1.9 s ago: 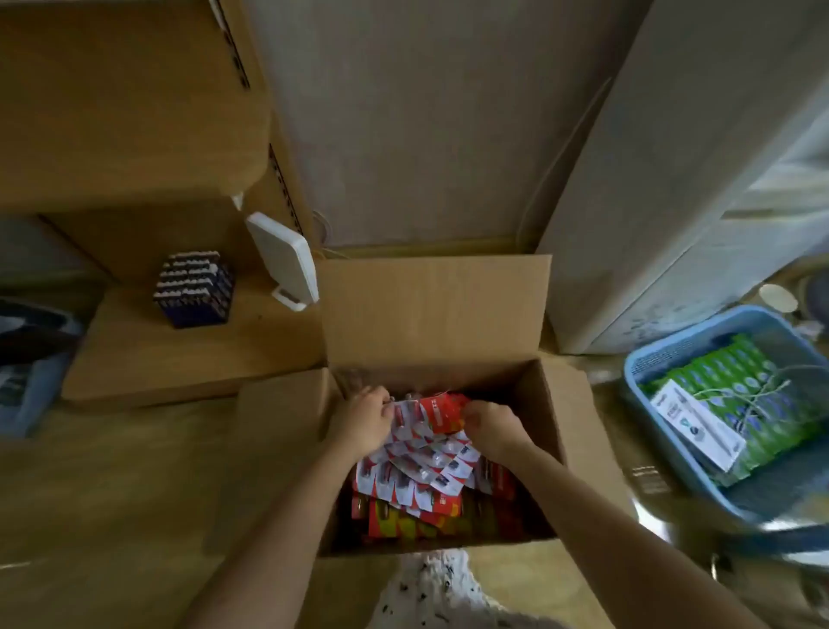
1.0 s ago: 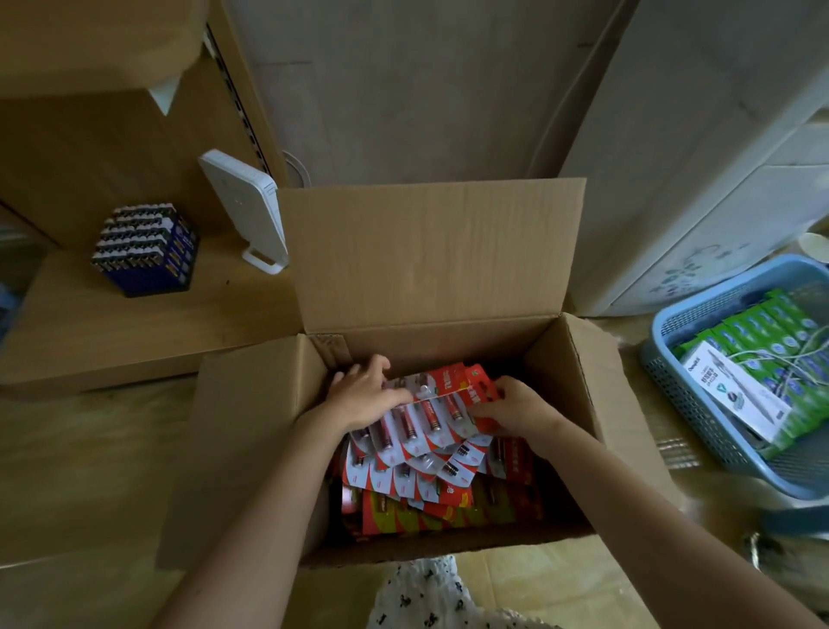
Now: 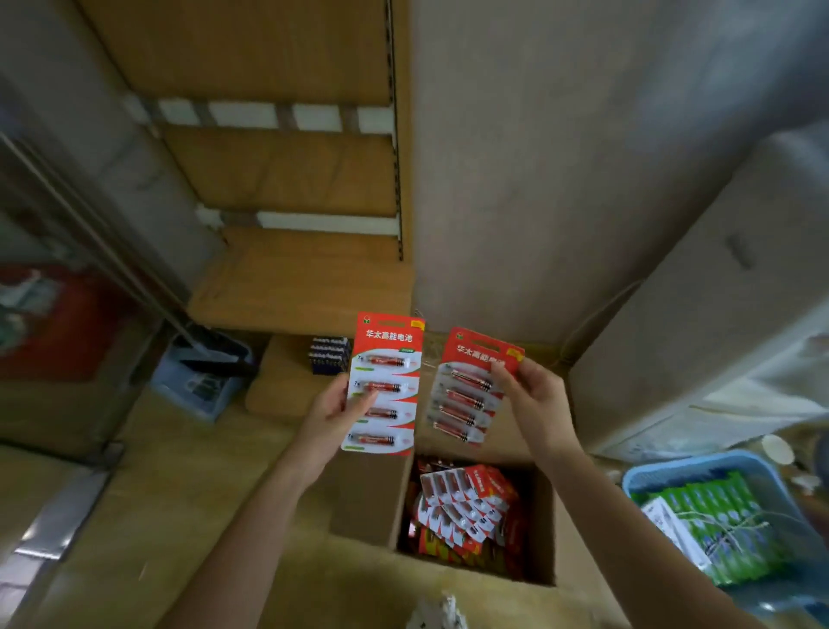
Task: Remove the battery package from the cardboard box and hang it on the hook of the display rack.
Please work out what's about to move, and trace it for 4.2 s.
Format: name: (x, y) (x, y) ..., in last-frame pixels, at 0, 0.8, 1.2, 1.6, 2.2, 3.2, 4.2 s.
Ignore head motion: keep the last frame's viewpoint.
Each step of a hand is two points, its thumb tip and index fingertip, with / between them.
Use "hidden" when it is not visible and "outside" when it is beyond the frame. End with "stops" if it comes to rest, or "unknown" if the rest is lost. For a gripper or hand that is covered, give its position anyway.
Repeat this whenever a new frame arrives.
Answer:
red and white battery pack: (383, 383) (7, 228) (38, 230) (67, 236) (87, 236) (175, 183) (173, 174)
red and white battery pack: (471, 385) (126, 227) (138, 245) (148, 246) (170, 243) (225, 170) (226, 178)
left hand: (377, 394)/(385, 379) (16, 252)/(40, 242) (51, 251)/(58, 238) (78, 261)/(80, 247) (101, 258)/(108, 243) (178, 198)/(183, 198) (370, 460)/(376, 461)
right hand: (493, 365)/(483, 367) (125, 162)/(118, 162) (142, 199)/(130, 197) (153, 208)/(142, 205) (172, 207)/(167, 208) (226, 154)/(242, 153) (458, 499)/(440, 488)

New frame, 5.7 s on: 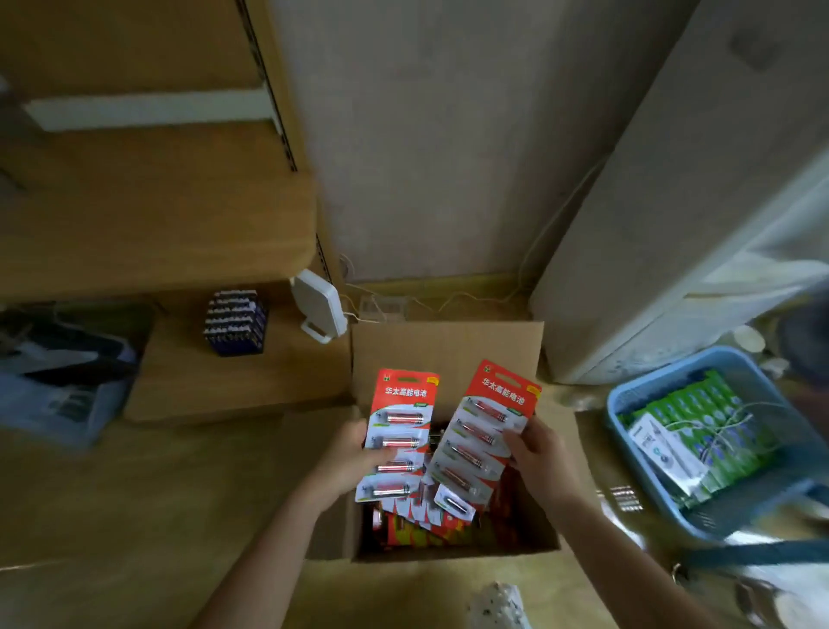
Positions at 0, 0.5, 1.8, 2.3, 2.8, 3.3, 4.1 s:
red and white battery pack: (398, 434) outside outside outside outside outside outside
red and white battery pack: (483, 433) (216, 161) outside outside outside outside outside
left hand: (397, 455)/(409, 436) (24, 326)/(55, 290) outside outside outside outside outside
right hand: (503, 429)/(495, 425) (296, 164)/(258, 166) outside outside outside outside outside

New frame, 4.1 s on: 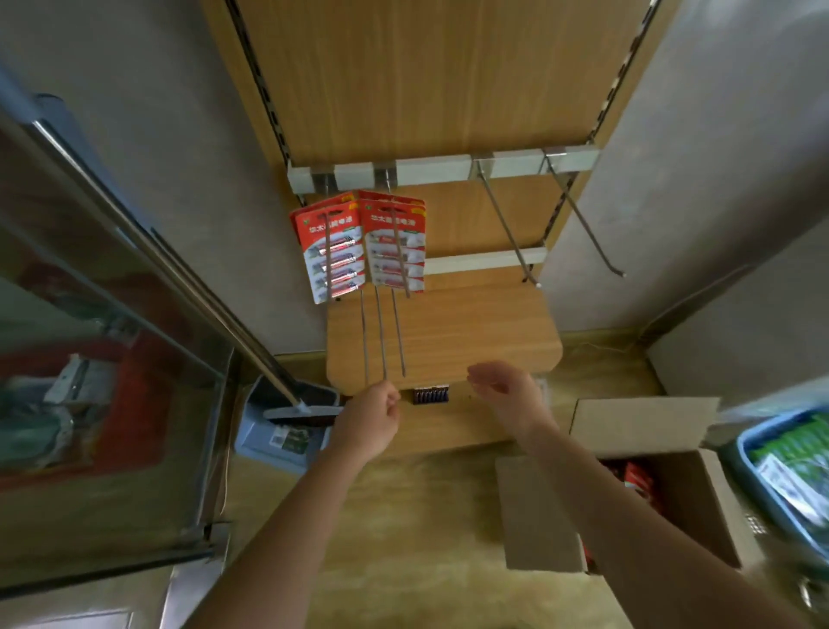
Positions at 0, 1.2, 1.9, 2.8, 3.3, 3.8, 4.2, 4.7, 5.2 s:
red and white battery pack: hidden (625, 524) (606, 526) (654, 478) (633, 444) (391, 392) (342, 375) (327, 359) (332, 341)
red and white battery pack: (695, 511) (695, 511) (686, 503) (808, 498) outside (537, 376) (436, 346) (415, 344) (415, 346)
left hand: (396, 400)/(400, 396) (613, 502)/(616, 504) (616, 484)/(613, 475) (656, 486)/(646, 474) (650, 465)/(625, 444) (401, 410)/(391, 385) (349, 396)/(340, 373) (330, 380)/(324, 359) (331, 361)/(328, 342)
right hand: (478, 382)/(465, 371) (667, 515)/(662, 514) (658, 490)/(660, 479) (754, 490)/(739, 469) (795, 436)/(772, 415) (537, 378)/(522, 360) (462, 354)/(449, 340) (442, 356)/(430, 344) (435, 362)/(426, 350)

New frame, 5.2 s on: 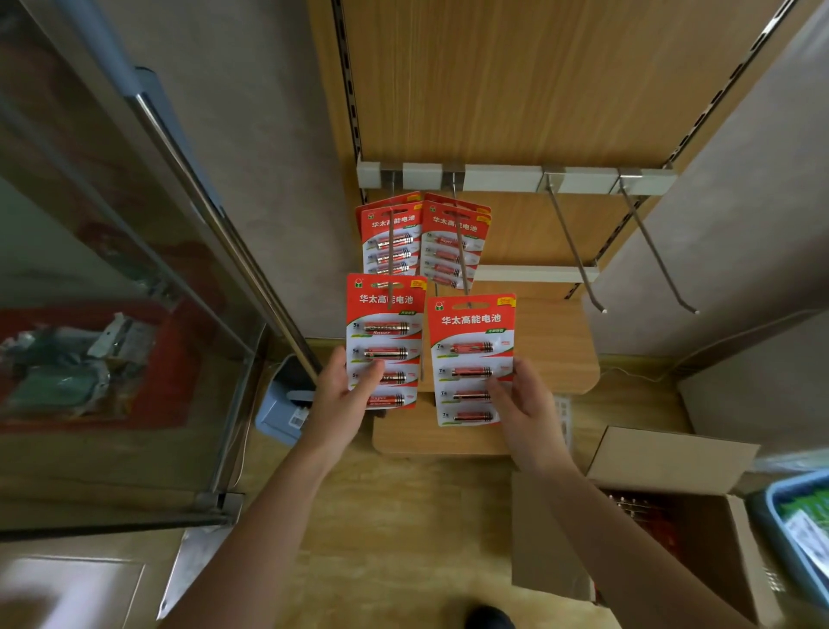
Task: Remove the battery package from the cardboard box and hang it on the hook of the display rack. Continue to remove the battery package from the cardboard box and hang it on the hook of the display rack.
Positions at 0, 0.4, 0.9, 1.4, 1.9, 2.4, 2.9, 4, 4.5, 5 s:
red and white battery pack: (385, 341) (389, 319) (390, 261) (389, 252) stops
red and white battery pack: (473, 359) (464, 318) (460, 260) (450, 252) stops
red and white battery pack: hidden hidden hidden hidden hidden (665, 573) (665, 573) (632, 574) (732, 593) (673, 524)
red and white battery pack: hidden hidden hidden hidden hidden (682, 552) (682, 552) (667, 546) outside (813, 528)
left hand: (384, 361)/(381, 342) (389, 329)/(384, 311) (385, 274)/(379, 272) (385, 333)/(389, 328) (523, 494)/(525, 487) (705, 602)/(700, 596) (644, 561)/(644, 564) (629, 562)/(625, 557) (711, 583)/(728, 577) (644, 506)/(660, 504)
right hand: (489, 378)/(481, 364) (482, 330)/(471, 318) (479, 271)/(469, 272) (491, 343)/(499, 318) (637, 539)/(612, 515) outside/(817, 617) (711, 577)/(693, 571) (671, 539)/(675, 548) outside outside

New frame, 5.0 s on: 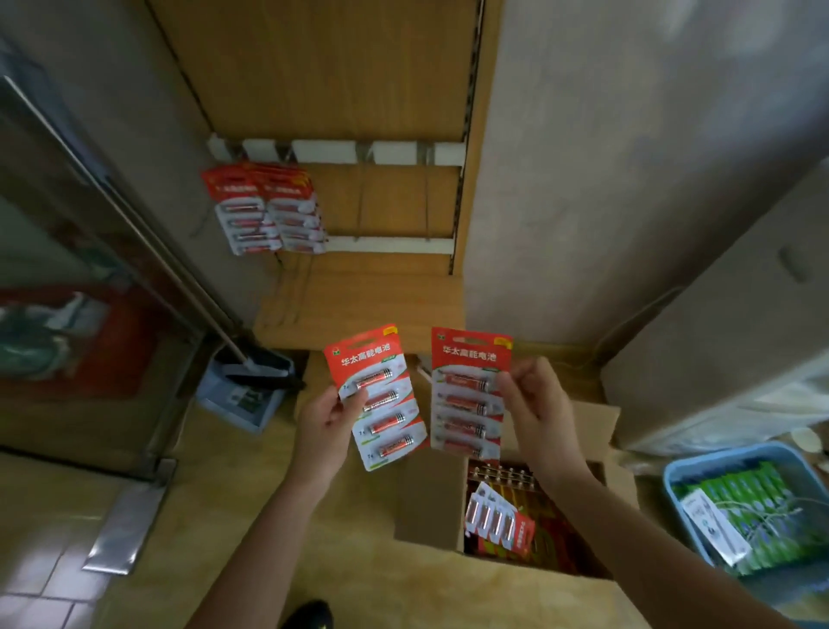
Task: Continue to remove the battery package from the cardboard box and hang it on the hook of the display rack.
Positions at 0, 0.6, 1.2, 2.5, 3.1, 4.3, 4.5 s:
red and white battery pack: (377, 397) (177, 305) (193, 288) (242, 232) (244, 223) stops
red and white battery pack: (469, 393) (237, 301) (248, 285) (296, 231) (299, 218) stops
left hand: (368, 389)/(377, 385) (171, 298)/(183, 296) (181, 280)/(198, 278) (229, 221)/(237, 223) (230, 267)/(225, 259) (515, 537)/(518, 544) (517, 527)/(516, 530)
right hand: (501, 376)/(503, 385) (266, 275)/(261, 282) (270, 259)/(265, 264) (311, 201)/(310, 210) (316, 258)/(325, 255) (645, 549)/(629, 547) (621, 542)/(608, 541)

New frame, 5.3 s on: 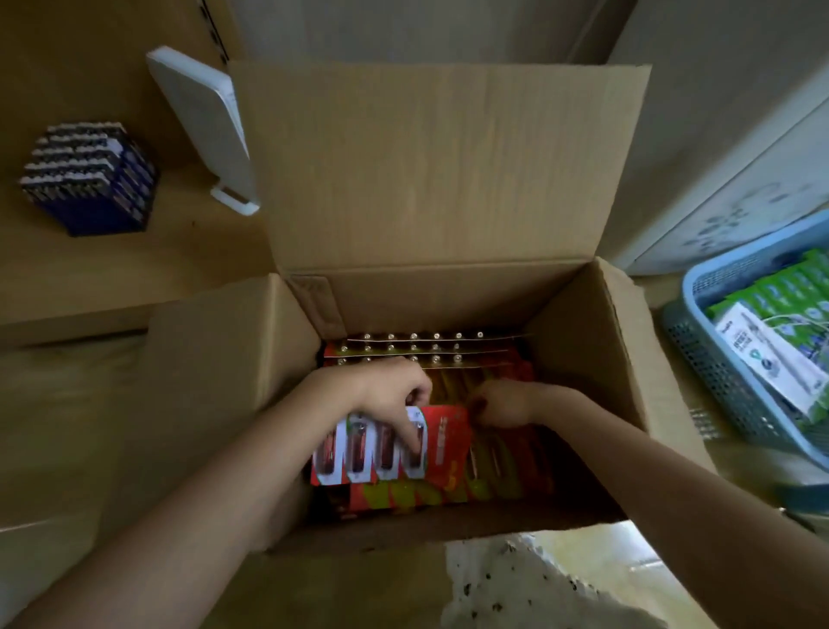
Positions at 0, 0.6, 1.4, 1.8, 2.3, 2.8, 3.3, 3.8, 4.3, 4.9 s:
red and white battery pack: (389, 446) (395, 312) (350, 281) hidden hidden hidden hidden hidden hidden hidden
red and white battery pack: (402, 384) (410, 402) (484, 299) hidden hidden hidden hidden hidden hidden hidden
left hand: (422, 448)/(414, 409) (391, 312)/(393, 294) (328, 273)/(345, 265) unknown
right hand: (476, 416)/(470, 423) (444, 410)/(451, 382) (490, 248)/(489, 252) unknown

